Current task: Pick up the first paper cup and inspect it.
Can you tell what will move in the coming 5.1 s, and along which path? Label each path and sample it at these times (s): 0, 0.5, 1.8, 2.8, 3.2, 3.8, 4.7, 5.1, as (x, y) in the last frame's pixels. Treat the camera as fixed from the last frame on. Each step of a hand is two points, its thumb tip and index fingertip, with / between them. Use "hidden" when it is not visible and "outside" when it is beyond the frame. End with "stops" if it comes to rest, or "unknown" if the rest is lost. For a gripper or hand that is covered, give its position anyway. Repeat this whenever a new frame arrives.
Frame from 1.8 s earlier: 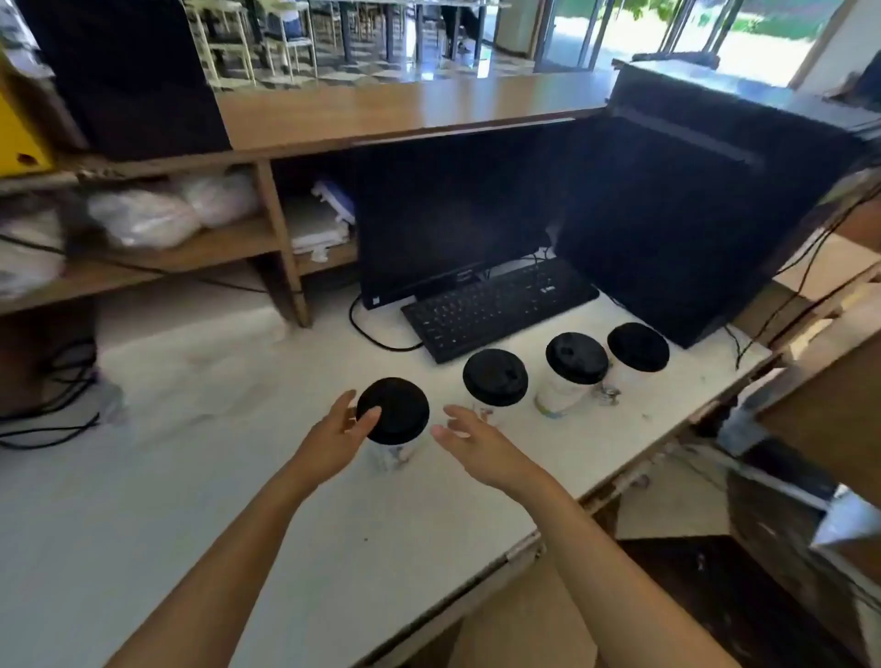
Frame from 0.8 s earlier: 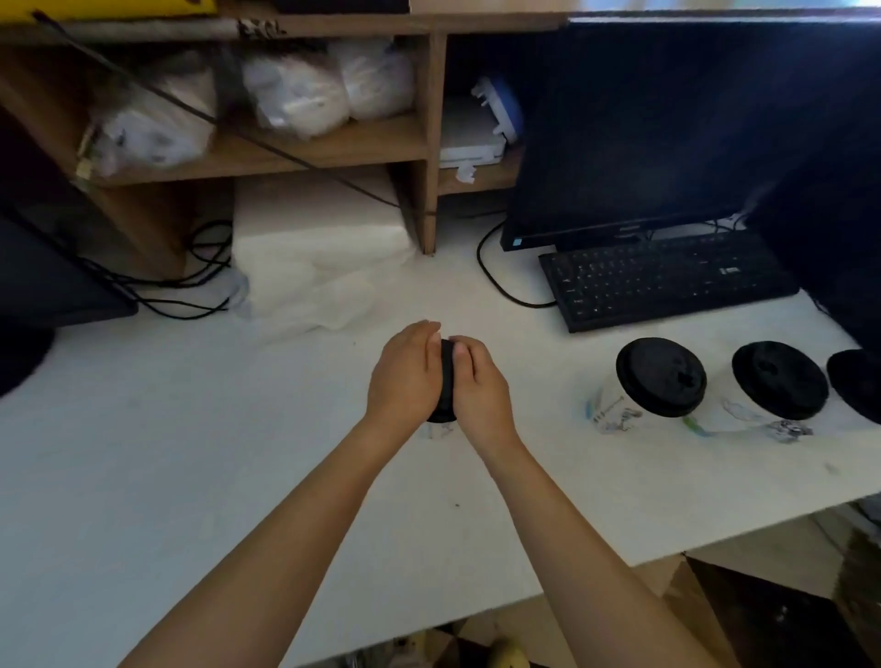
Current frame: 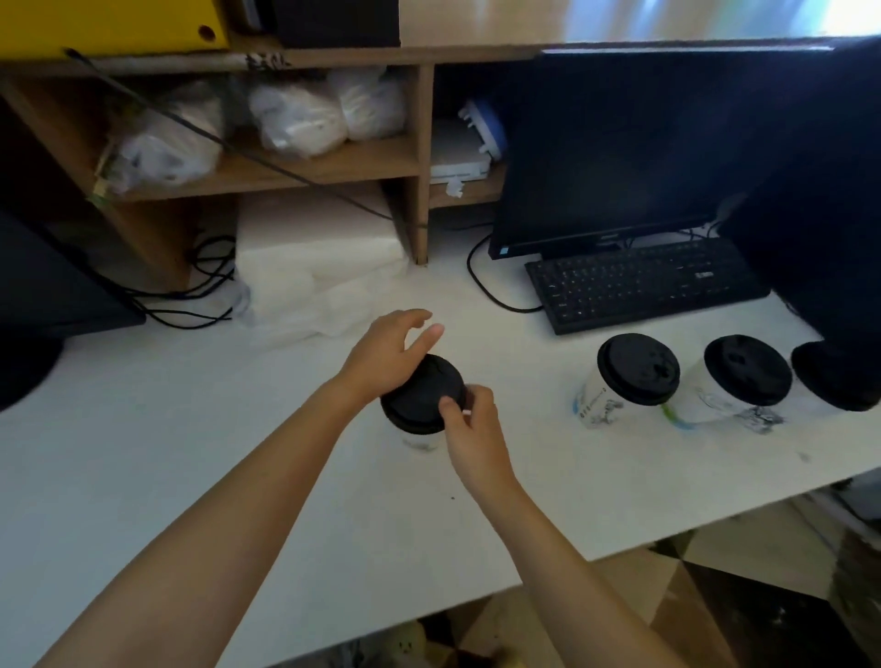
white paper cup with black lid: (423, 405) (429, 412) (422, 430) (405, 431) (406, 428) (462, 301) (437, 352) (435, 348)
left hand: (438, 326)/(432, 315) (423, 337)/(426, 370) (468, 368)/(474, 348) (462, 371)/(461, 346) (465, 372)/(462, 349) (520, 286)/(493, 224) (382, 311)/(406, 306) (405, 353)/(384, 285)
right hand: (446, 394)/(451, 390) (446, 356)/(420, 363) (395, 452)/(415, 393) (373, 450)/(407, 403) (372, 447)/(406, 401) (431, 348)/(495, 281) (474, 362)/(497, 321) (497, 314)/(473, 333)

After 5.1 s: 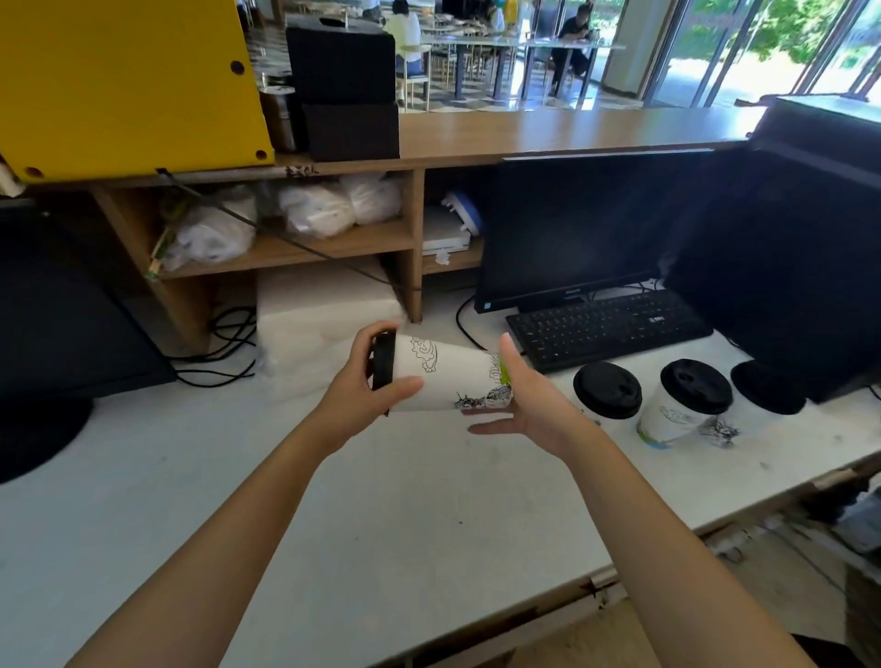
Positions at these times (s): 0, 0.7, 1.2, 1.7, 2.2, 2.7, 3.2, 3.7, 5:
white paper cup with black lid: (440, 375) (435, 375) (429, 384) (443, 337) (438, 307) (425, 315) (420, 308) (431, 313) (419, 363)
left hand: (419, 377)/(400, 324) (415, 375)/(403, 332) (406, 379)/(400, 339) (434, 398)/(422, 340) (444, 372)/(419, 322) (394, 330)/(413, 330) (429, 303)/(402, 244) (442, 319)/(428, 285) (500, 439)/(495, 437)
right hand: (488, 342)/(470, 363) (476, 354)/(472, 348) (462, 376)/(467, 356) (451, 311)/(468, 289) (420, 292)/(444, 251) (445, 310)/(469, 271) (419, 357)/(437, 312) (421, 348)/(442, 313) (555, 488)/(556, 477)

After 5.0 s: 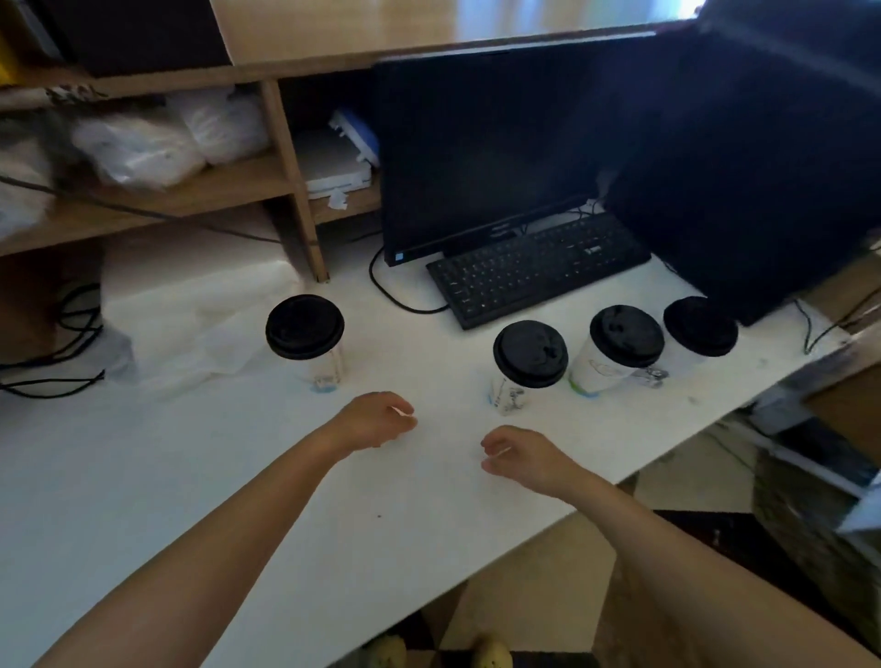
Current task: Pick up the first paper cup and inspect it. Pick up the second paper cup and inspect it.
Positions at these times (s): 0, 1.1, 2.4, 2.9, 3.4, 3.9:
white paper cup with black lid: (523, 366) (403, 447) (377, 482) (382, 484) (381, 487) (400, 492)
left hand: (417, 419)/(413, 415) (408, 480)/(375, 418) (392, 396)/(393, 380) (359, 409)/(378, 421) (391, 398)/(402, 375) (427, 426)/(420, 399)
right hand: (480, 464)/(483, 449) (402, 480)/(407, 412) (394, 459)/(407, 446) (387, 408)/(378, 432) (414, 433)/(395, 428) (371, 522)/(389, 440)

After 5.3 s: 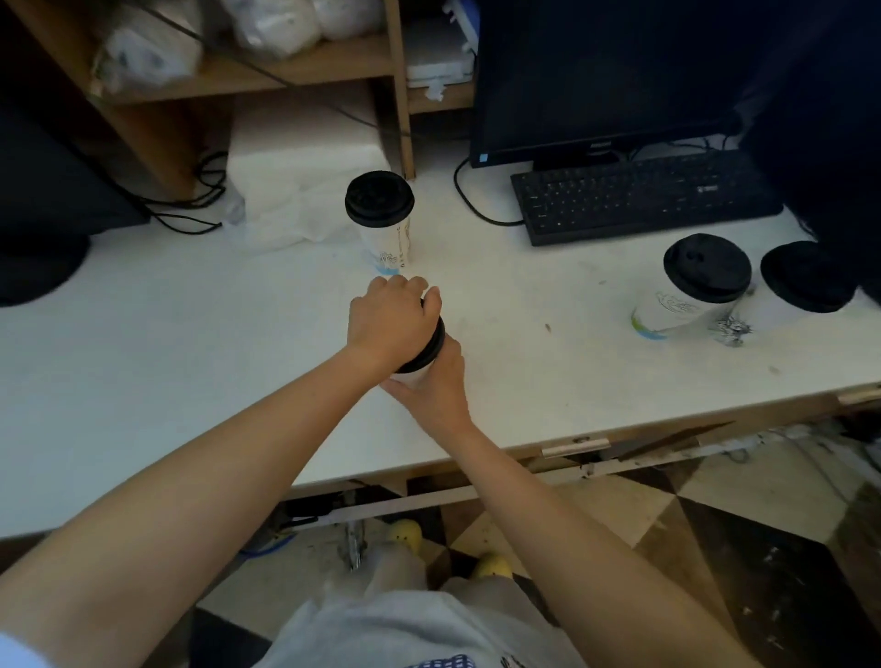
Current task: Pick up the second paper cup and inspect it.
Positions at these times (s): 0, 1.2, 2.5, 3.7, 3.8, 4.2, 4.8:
white paper cup with black lid: (417, 350) (423, 163) (416, 204) (433, 220) (443, 208) (477, 112) (473, 82)
left hand: (429, 285)/(419, 291) (461, 128)/(439, 72) (398, 240)/(373, 127) (411, 227)/(398, 185) (428, 225)/(404, 173) (470, 203)/(432, 129) (499, 192)/(459, 138)
right hand: (379, 380)/(422, 330) (413, 225)/(458, 141) (469, 211)/(473, 199) (480, 212)/(490, 191) (495, 193)/(483, 189) (516, 73)/(511, 76) (453, 43)/outside

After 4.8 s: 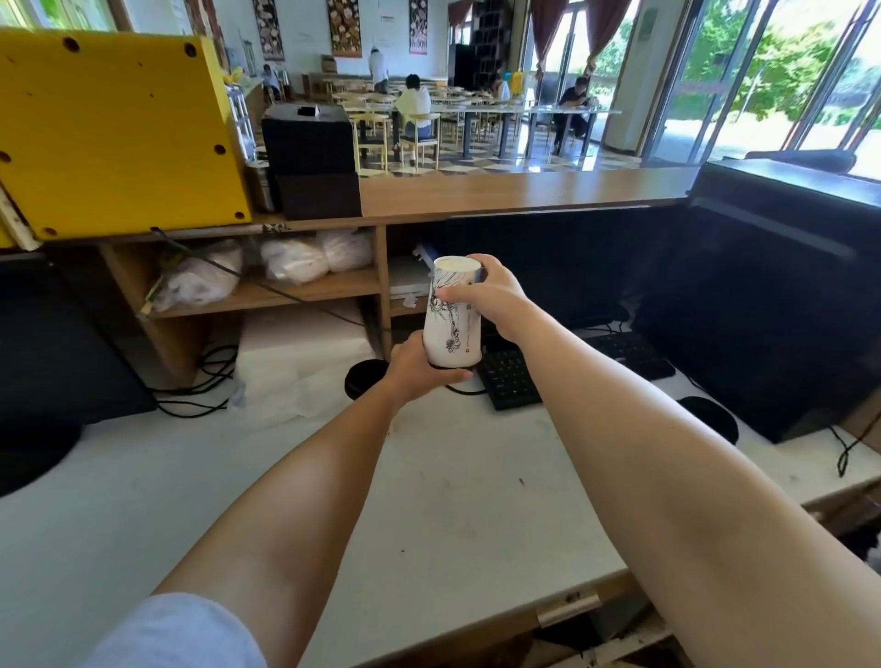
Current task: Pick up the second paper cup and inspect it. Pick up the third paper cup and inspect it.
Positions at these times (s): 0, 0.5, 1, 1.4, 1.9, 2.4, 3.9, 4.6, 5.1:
white paper cup with black lid: (453, 313) (443, 304) (445, 270) (454, 236) (447, 343) (441, 386) stops
white paper cup with black lid: (624, 430) (624, 430) (624, 430) (624, 430) (624, 430) (624, 430) (647, 426) (547, 417) (406, 467)
left hand: (473, 375)/(438, 338) (449, 336)/(463, 336) (439, 257)/(440, 243) (459, 236)/(455, 202) (465, 350)/(439, 328) (458, 397)/(430, 370) (621, 461)/(611, 411) (541, 448)/(522, 400) (411, 501)/(387, 450)
right hand: (438, 292)/(463, 259) (455, 275)/(470, 269) (444, 325)/(450, 297) (451, 259)/(463, 227) (446, 367)/(459, 336) (440, 416)/(446, 380) (634, 476)/(652, 438) (532, 445)/(546, 410) (405, 498)/(416, 451)

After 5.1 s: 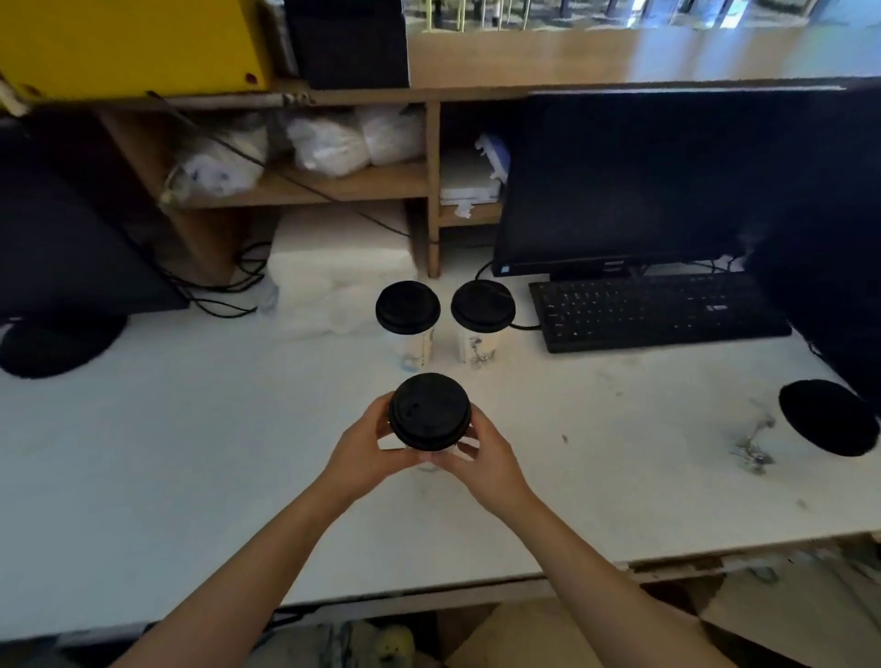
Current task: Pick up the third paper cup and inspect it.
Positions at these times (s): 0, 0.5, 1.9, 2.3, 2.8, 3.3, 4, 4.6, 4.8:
white paper cup with black lid: (429, 420) (423, 428) (424, 434) (423, 432) (418, 450) (425, 433) (408, 444) (425, 339) (434, 292)
left hand: (433, 455)/(412, 393) (365, 388)/(368, 365) (405, 375)/(409, 362) (410, 374)/(412, 363) (469, 405)/(480, 375) (466, 401)/(448, 350) (450, 397)/(456, 366) (472, 300)/(432, 258) (460, 268)/(448, 225)
right hand: (426, 449)/(446, 396) (477, 390)/(465, 377) (433, 383)/(412, 383) (445, 405)/(434, 388) (393, 472)/(426, 414) (387, 454)/(430, 411) (378, 463)/(413, 415) (404, 381)/(454, 324) (419, 350)/(480, 277)

